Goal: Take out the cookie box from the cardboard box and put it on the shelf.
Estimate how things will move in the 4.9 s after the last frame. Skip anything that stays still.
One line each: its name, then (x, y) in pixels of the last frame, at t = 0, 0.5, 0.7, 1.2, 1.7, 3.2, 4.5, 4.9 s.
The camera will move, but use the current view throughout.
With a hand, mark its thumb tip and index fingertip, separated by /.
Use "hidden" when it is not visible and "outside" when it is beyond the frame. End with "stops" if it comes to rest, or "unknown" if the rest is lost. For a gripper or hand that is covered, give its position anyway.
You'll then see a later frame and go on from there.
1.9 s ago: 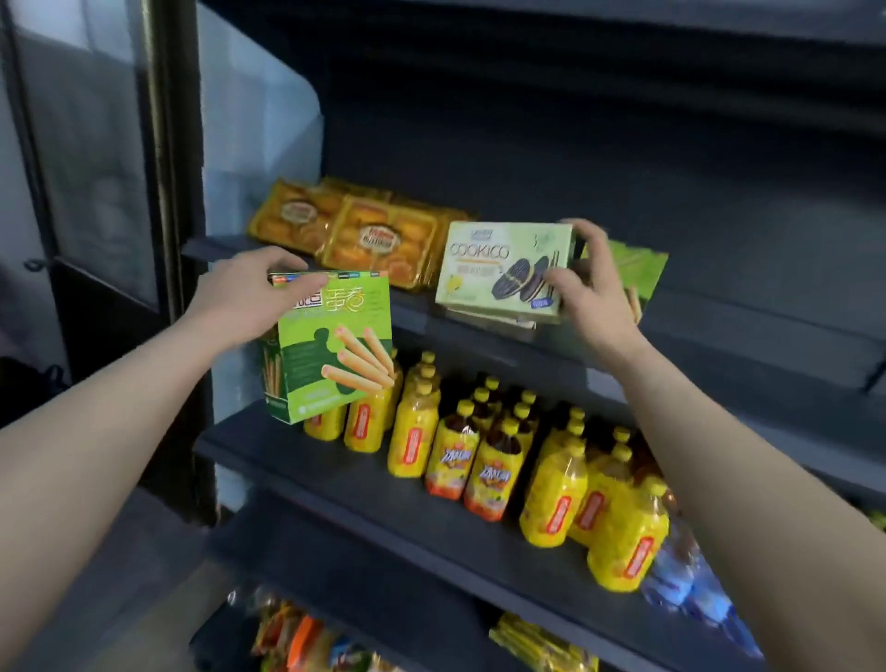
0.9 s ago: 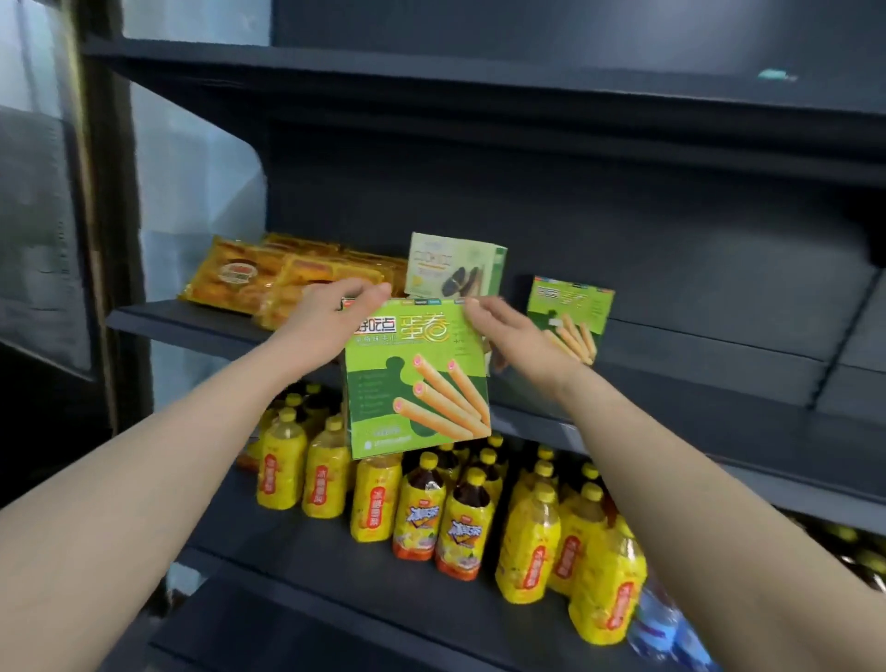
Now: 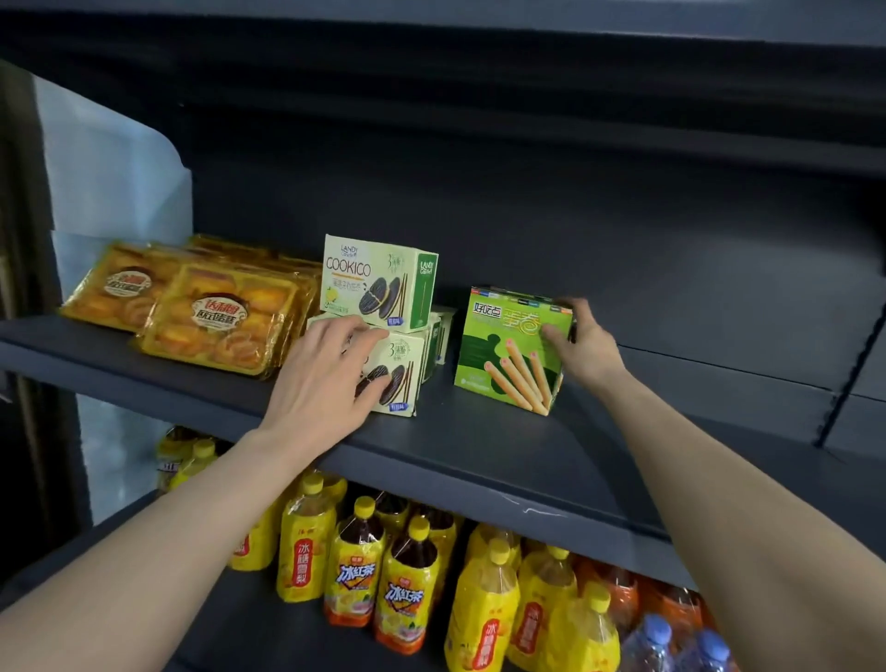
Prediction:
green egg roll box: (514, 349) (506, 343) (504, 343) (492, 351) (408, 436) stops
left hand: (380, 378)/(373, 335) (378, 373)/(373, 336) (378, 373)/(372, 336) (371, 390)/(369, 349) (275, 594)/(282, 541) outside outside outside
right hand: (544, 326)/(556, 304) (530, 327)/(546, 301) (529, 327)/(546, 299) (520, 353)/(534, 330) (398, 613)/(416, 558) outside outside outside

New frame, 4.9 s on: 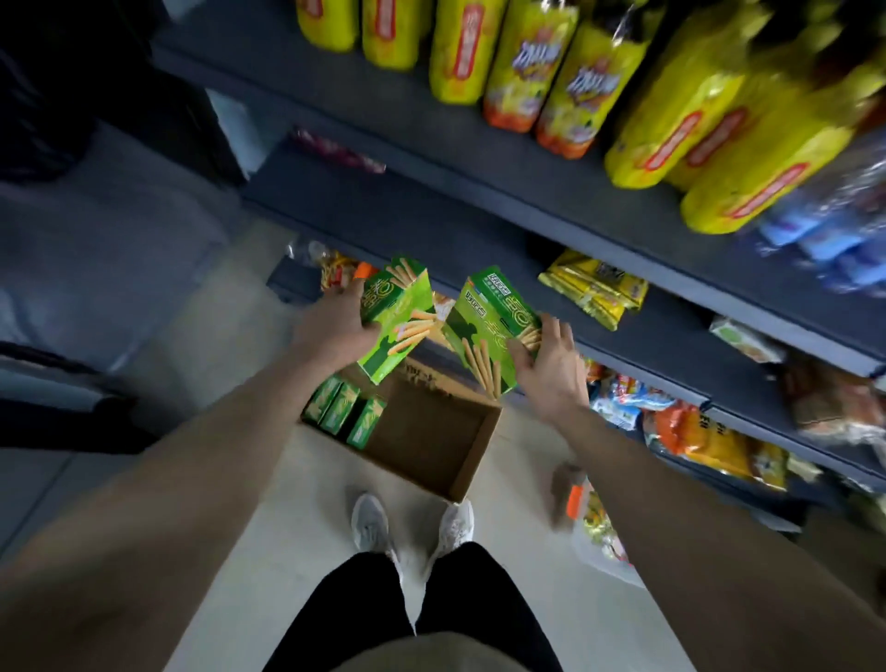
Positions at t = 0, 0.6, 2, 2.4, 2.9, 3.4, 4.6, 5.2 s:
green egg roll box: (491, 330) (783, 65) outside outside hidden hidden hidden hidden
green egg roll box: (396, 319) (511, 64) outside outside outside outside hidden hidden
left hand: (378, 322)/(361, 281) outside unknown
right hand: (514, 339)/(536, 318) (885, 15)/outside unknown

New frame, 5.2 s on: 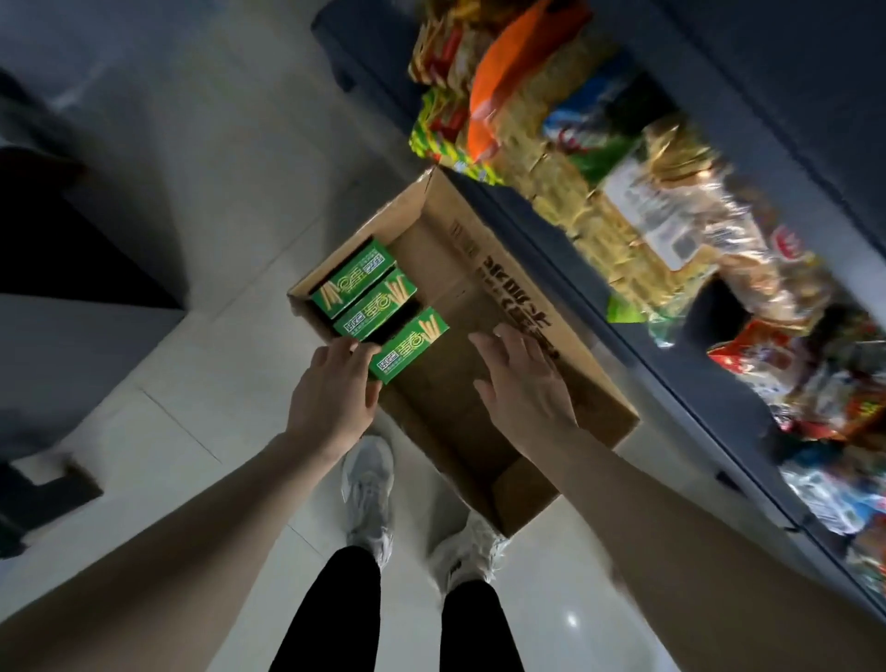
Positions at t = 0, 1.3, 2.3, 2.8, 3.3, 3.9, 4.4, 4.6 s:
green egg roll box: (408, 345) (523, 359) hidden hidden hidden hidden hidden hidden
green egg roll box: (375, 306) (423, 315) hidden hidden hidden hidden hidden hidden
left hand: (380, 386)/(375, 348) (411, 350)/(388, 303) unknown
right hand: (474, 379)/(477, 330) (539, 388)/(561, 354) unknown

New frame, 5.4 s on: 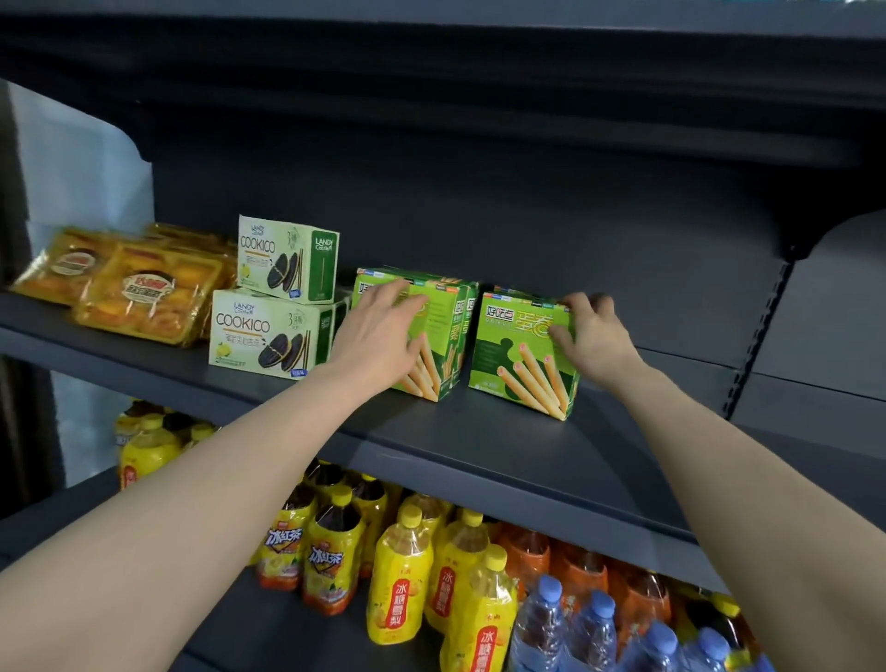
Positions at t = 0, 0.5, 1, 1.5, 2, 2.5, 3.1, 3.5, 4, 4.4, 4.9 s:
green egg roll box: (526, 353) (528, 346) (520, 344) (515, 346) (450, 348) stops
left hand: (423, 332)/(422, 289) (413, 343)/(422, 302) (414, 352)/(423, 310) (403, 351)/(412, 312) (225, 467)/(232, 419) outside outside outside outside outside outside
right hand: (553, 328)/(566, 305) (560, 321)/(567, 298) (537, 344)/(560, 304) (547, 343)/(560, 315) (335, 457)/(358, 420) outside outside outside outside outside outside

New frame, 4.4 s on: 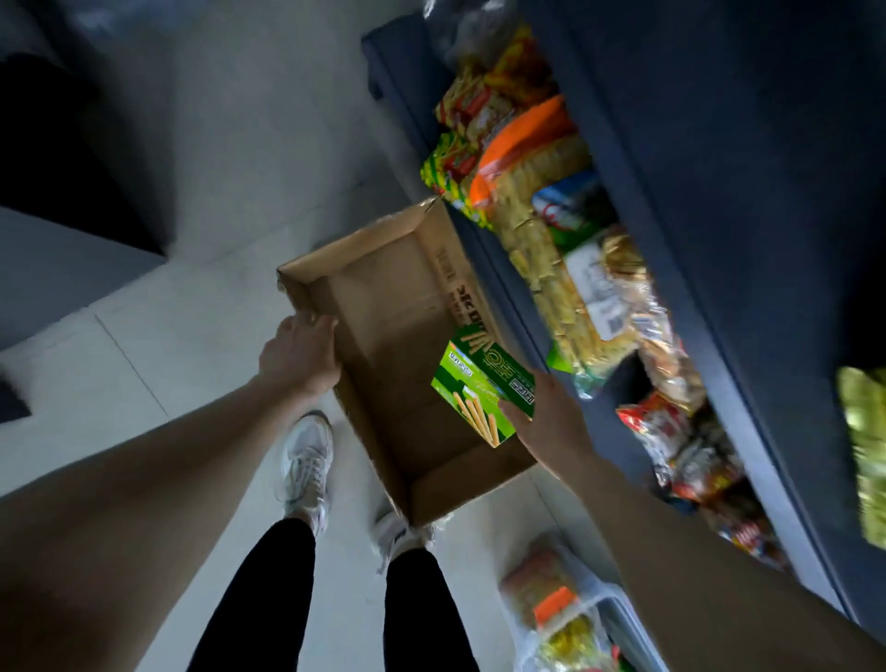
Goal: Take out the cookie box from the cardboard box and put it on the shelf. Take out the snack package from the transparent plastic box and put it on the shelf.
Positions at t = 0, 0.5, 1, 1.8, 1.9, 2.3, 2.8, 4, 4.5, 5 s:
green egg roll box: (483, 384) outside hidden hidden hidden hidden hidden hidden hidden hidden
left hand: (330, 356)/(330, 314) (687, 378)/(733, 217) unknown
right hand: (501, 399)/(527, 383) outside unknown

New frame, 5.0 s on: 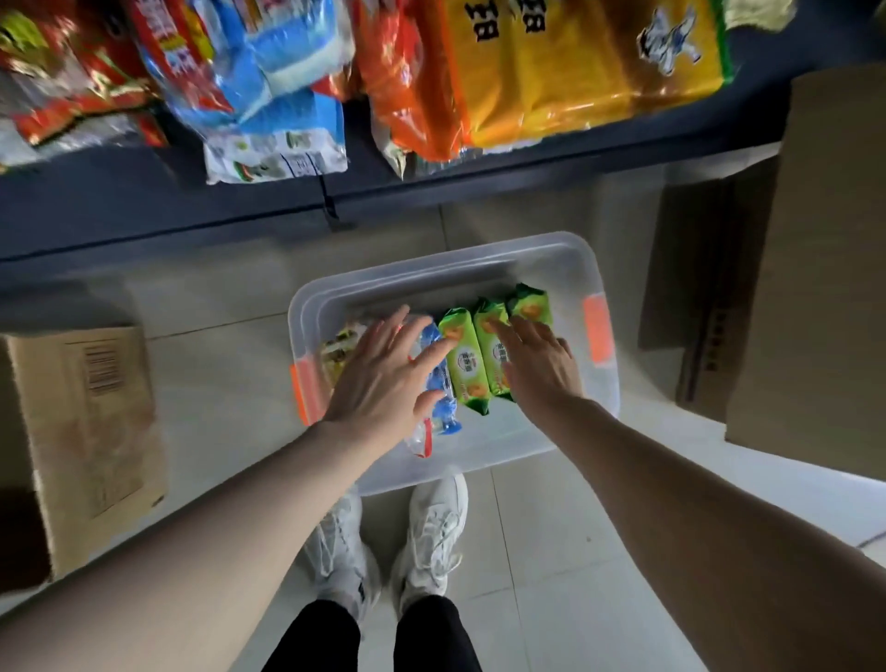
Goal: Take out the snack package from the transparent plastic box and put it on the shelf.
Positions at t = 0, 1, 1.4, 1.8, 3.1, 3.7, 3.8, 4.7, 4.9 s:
green ring biscuit packet: (465, 360) (489, 341) (431, 311) (401, 305) hidden hidden hidden hidden hidden
green ring biscuit packet: (532, 312) (532, 312) (532, 312) (510, 343) hidden hidden hidden hidden hidden
left hand: (435, 395)/(444, 338) (476, 414)/(433, 333) (408, 373)/(386, 337) (385, 341)/(352, 312) unknown
right hand: (510, 360)/(495, 315) (545, 292)/(553, 303) (548, 309)/(531, 282) (521, 370)/(495, 342) unknown

